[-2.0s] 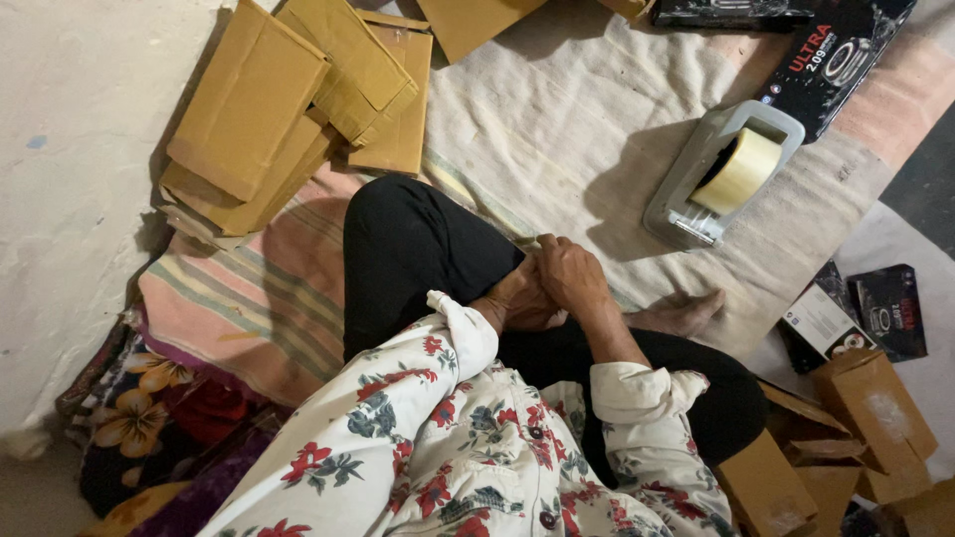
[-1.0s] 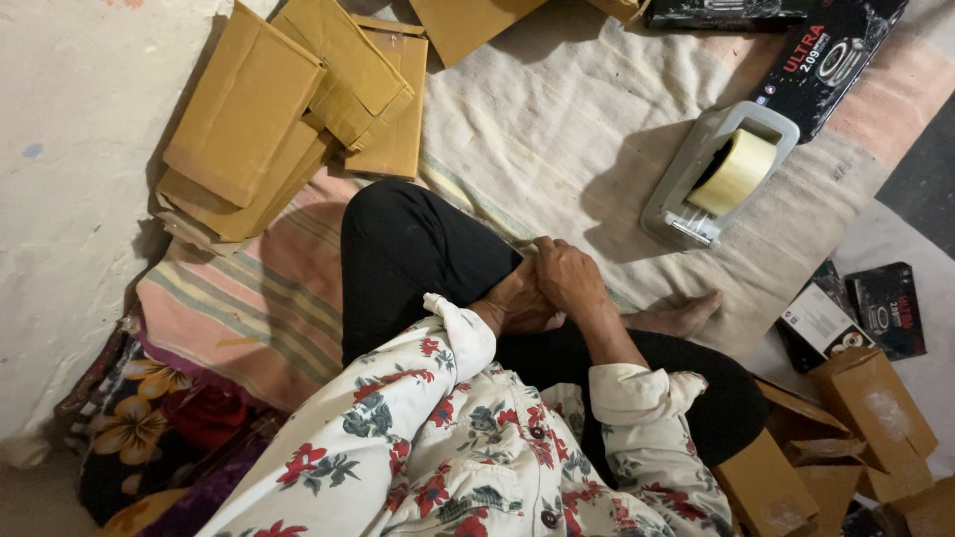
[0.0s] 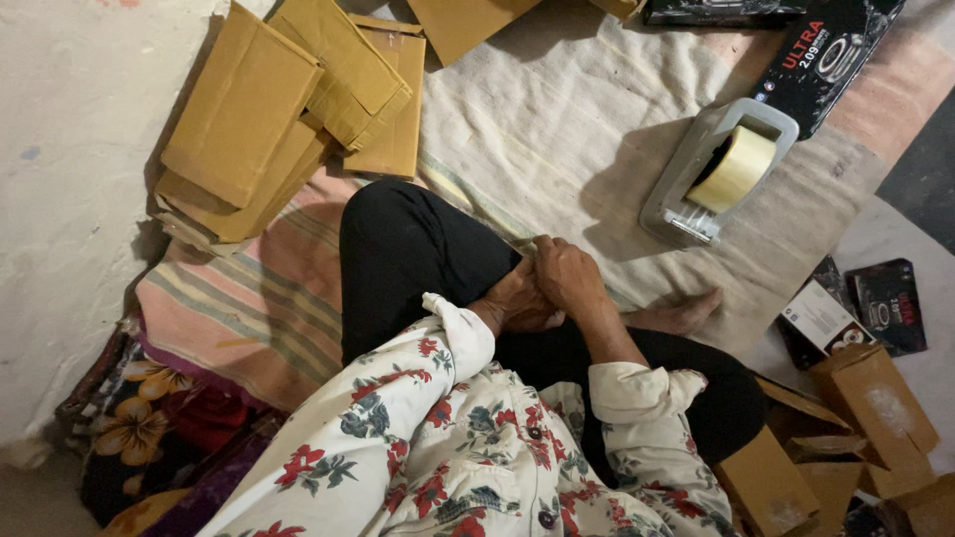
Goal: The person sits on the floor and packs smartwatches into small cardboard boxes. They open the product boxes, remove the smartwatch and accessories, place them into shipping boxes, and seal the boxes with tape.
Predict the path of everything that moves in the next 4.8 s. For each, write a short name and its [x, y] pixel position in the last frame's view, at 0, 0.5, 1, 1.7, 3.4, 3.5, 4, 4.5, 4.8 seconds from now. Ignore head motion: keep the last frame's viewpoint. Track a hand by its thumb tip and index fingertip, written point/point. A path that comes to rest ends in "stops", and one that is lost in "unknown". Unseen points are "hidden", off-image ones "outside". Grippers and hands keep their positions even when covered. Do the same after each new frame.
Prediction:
brown cardboard shipping box with open flap: [469, 24] [469, 24] [469, 24] [582, 123] [576, 167] stops
brown taped cardboard shipping box: [619, 7] [619, 7] [619, 7] [619, 7] [619, 7] [619, 7] [619, 7] [486, 32] [481, 29]
black ULTRA smartwatch box lid: [721, 10] [721, 10] [721, 10] [721, 10] hidden outside hidden hidden hidden
white smartwatch box base with tray: hidden hidden hidden hidden hidden [656, 30] [675, 134] [693, 140] [694, 138]
left hand: [561, 307]/[564, 279] [569, 305]/[556, 286] [522, 52]/outside [580, 176]/[528, 96] unknown
right hand: [541, 256]/[541, 242] [557, 245]/[564, 223] [568, 211]/[582, 187] [588, 194]/[612, 178] [598, 199]/[617, 187] [618, 175]/[648, 152] [697, 158]/[681, 152] [722, 164]/[701, 160] [724, 161]/[702, 159]

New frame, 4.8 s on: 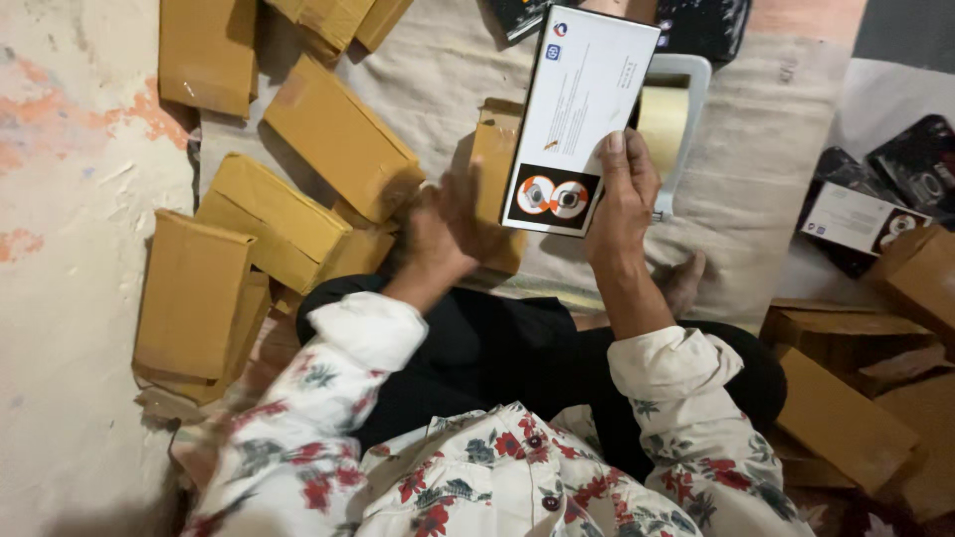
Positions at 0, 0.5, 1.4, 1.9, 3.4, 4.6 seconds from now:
brown cardboard shipping box with open flap: [497, 172] [464, 123] [451, 86] stops
black ULTRA smartwatch box lid: hidden hidden [502, 107] [546, 126] [399, 111] [399, 111]
white smartwatch box base with tray: [579, 122] [567, 120] [522, 111] hidden [552, 168] [459, 143]
left hand: [492, 235]/[464, 181] [487, 169]/[444, 98] [518, 167]/[501, 164] [545, 189]/[524, 152] [499, 147]/[510, 136] [427, 116]/[472, 107]
right hand: [617, 134]/[598, 138] [603, 136]/[586, 126] [533, 175]/[527, 148] [562, 174]/[539, 155] [556, 174]/[553, 153] [545, 162]/[547, 120]

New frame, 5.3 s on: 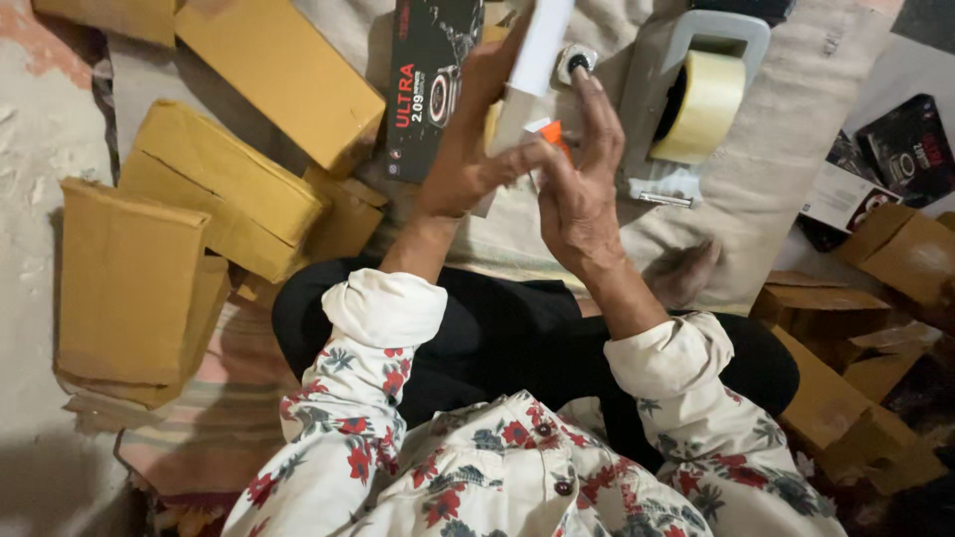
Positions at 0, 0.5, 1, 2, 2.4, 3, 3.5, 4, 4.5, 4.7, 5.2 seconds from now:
white smartwatch box base with tray: [530, 75] [430, 99] [465, 115] [451, 111] [454, 109] [459, 104] [455, 117] [460, 125] stops
smartwatch body: [576, 64] [592, 99] [607, 133] [597, 136] [661, 166] [697, 204] [605, 163] [589, 168] stops
left hand: [537, 154]/[509, 44] [369, 80]/[441, 51] [381, 61]/[487, 23] [383, 54]/[477, 36] [389, 51]/[489, 44] [393, 57]/[491, 45] [386, 56]/[482, 40] [390, 67]/[485, 47] [395, 70]/[488, 54] [399, 69]/[490, 44] [401, 70]/[492, 47]
right hand: [553, 149]/[530, 132] [538, 84]/[567, 34] [637, 125]/[611, 100] [724, 120]/[606, 103] [743, 117]/[631, 144] [745, 130]/[670, 201] [711, 124]/[588, 117] [705, 121]/[574, 134] [655, 128]/[566, 133] [622, 138]/[582, 151] [670, 117]/[573, 127]

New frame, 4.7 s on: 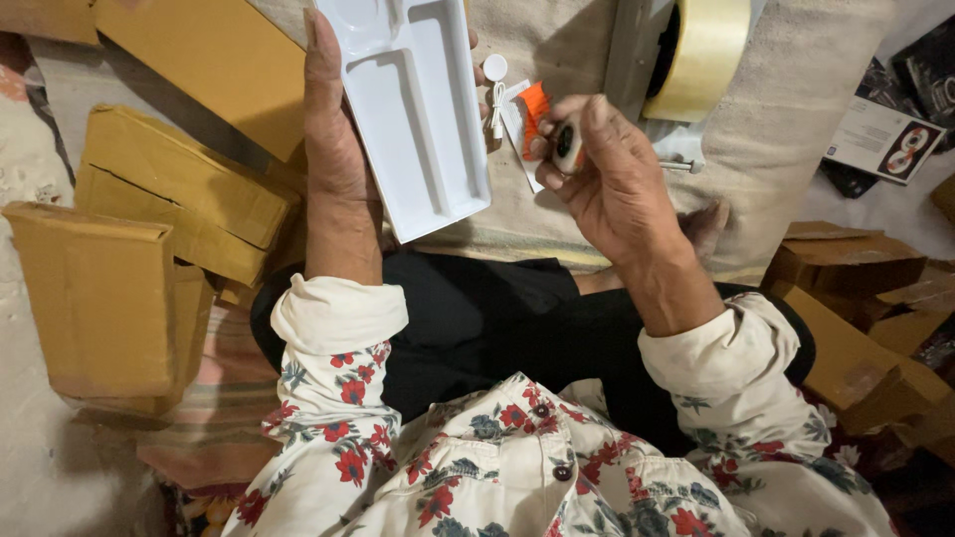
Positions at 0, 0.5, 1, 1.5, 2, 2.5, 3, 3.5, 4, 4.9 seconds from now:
white smartwatch box base with tray: [410, 104] [417, 103] [427, 100] [406, 86] [419, 87] [469, 108] [533, 161] [547, 198] [536, 180] [392, 73]
smartwatch body: [569, 142] [572, 136] [586, 106] [570, 101] [565, 105] [579, 99] [589, 108] [553, 88] [545, 93] [296, 8]
left hand: [318, 43]/[436, 0] [322, 43]/[439, 3] [338, 32]/[460, 12] [365, 11]/outside [380, 17]/[428, 3] [426, 24]/[491, 31] [515, 86]/[562, 98] [528, 106]/[552, 97] [519, 101]/[552, 105] [331, 22]/outside
right hand: [601, 100]/[558, 116] [653, 71]/[548, 89] [704, 57]/[561, 56] [702, 65]/[556, 46] [689, 78]/[549, 56] [674, 70]/[568, 49] [608, 87]/[586, 71] [565, 101]/[580, 55] [534, 121]/[569, 60] [602, 95]/[598, 79]

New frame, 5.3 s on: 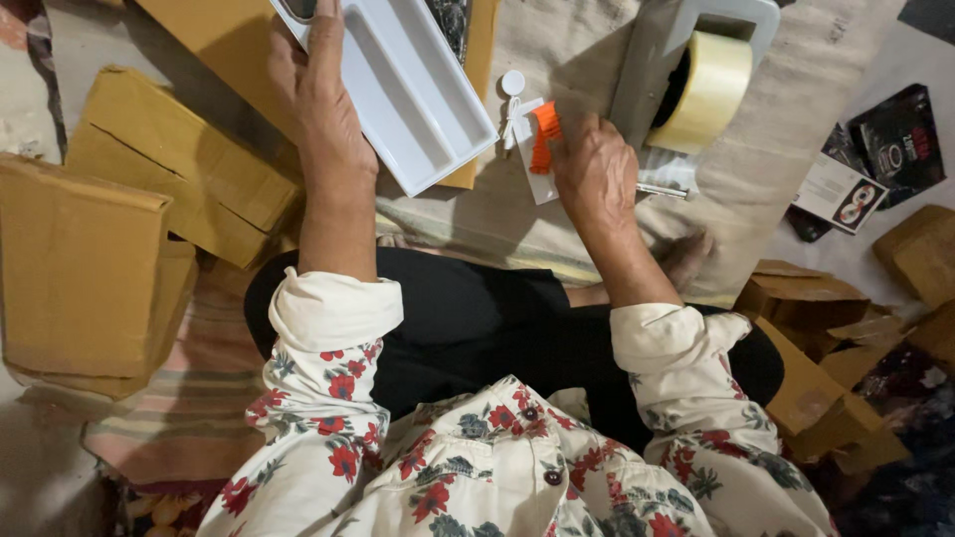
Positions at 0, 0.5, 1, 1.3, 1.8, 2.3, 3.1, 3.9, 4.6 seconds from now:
white smartwatch box base with tray: [400, 78] [415, 84] [414, 79] [455, 75] [519, 92] [486, 85] [474, 83] [529, 115] [470, 84]
smartwatch body: [300, 7] [325, 16] [340, 7] [401, 5] [483, 28] [445, 11] [430, 8] [513, 45] [431, 11]
white charging cable: [510, 104] [510, 104] [546, 108] [544, 105] [501, 121] [479, 121] [467, 122] [511, 162] [462, 120]
orange watch strap half: [551, 122] [551, 122] [551, 122] [551, 122] [551, 122] [551, 122] [556, 144] [553, 139] [500, 103]
left hand: [317, 25]/outside [348, 23]/[340, 5] [356, 29]/[350, 11] [386, 29]/[417, 18] [461, 53]/[481, 44] [402, 22]/[448, 16] [385, 18]/outside [481, 59]/[500, 49] [403, 20]/[413, 2]
right hand: [557, 141]/[578, 128] [509, 158]/[506, 136] [536, 130]/[548, 113] [547, 146]/[556, 121] [509, 157]/[515, 143] [618, 121]/[615, 115] [569, 147]/[583, 135] [570, 107]/[577, 103] [563, 139]/[580, 140]

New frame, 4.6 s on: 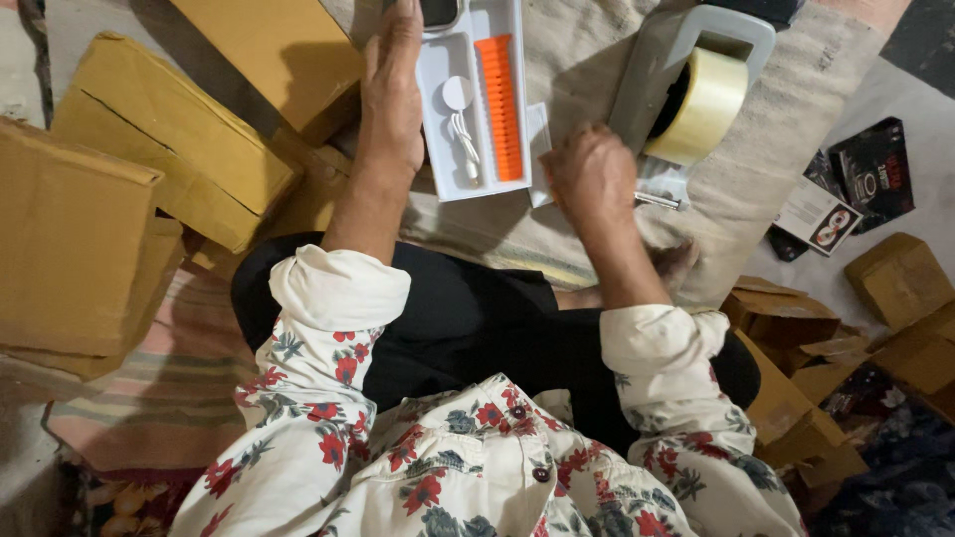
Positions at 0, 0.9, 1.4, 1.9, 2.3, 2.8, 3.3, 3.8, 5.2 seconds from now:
black ULTRA smartwatch box lid: [408, 72] [408, 72] [408, 72] [408, 72] [408, 72] [408, 72] [408, 72] [408, 72] [435, 85]
white smartwatch box base with tray: [472, 87] [519, 116] [521, 118] [440, 84] [446, 86] [452, 87] [493, 92] [513, 109] [642, 86]
smartwatch body: [439, 12] [503, 43] [508, 45] [394, 6] [401, 9] [414, 9] [465, 13] [490, 37] outside
white charging cable: [461, 122] [500, 159] [502, 163] [432, 107] [436, 116] [440, 118] [479, 138] hidden [607, 92]
orange watch strap half: [501, 107] [538, 175] [537, 189] [486, 129] [484, 134] [489, 138] [515, 161] [542, 187] [642, 183]
orange watch strap half: hidden [556, 134] [543, 142] [465, 65] [466, 77] [474, 83] [517, 104] [548, 116] [658, 131]
white paper leaflet: [539, 152] [539, 152] [539, 152] [539, 152] [565, 101] [537, 145] hidden hidden [746, 136]
left hand: [412, 18]/[420, 2] [494, 60]/[507, 56] [497, 63]/[515, 52] [373, 10]/outside [375, 18]/[392, 6] [385, 19]/outside [444, 37]/[453, 38] [470, 53]/[489, 51] [423, 118]/[470, 26]
right hand: [558, 148]/[574, 150] [579, 115]/[580, 117] [559, 129]/[567, 126] [542, 141]/[571, 121] [556, 140]/[568, 125] [540, 146]/[570, 125] [595, 114]/[592, 119] [544, 137]/[560, 136] [687, 76]/[660, 82]

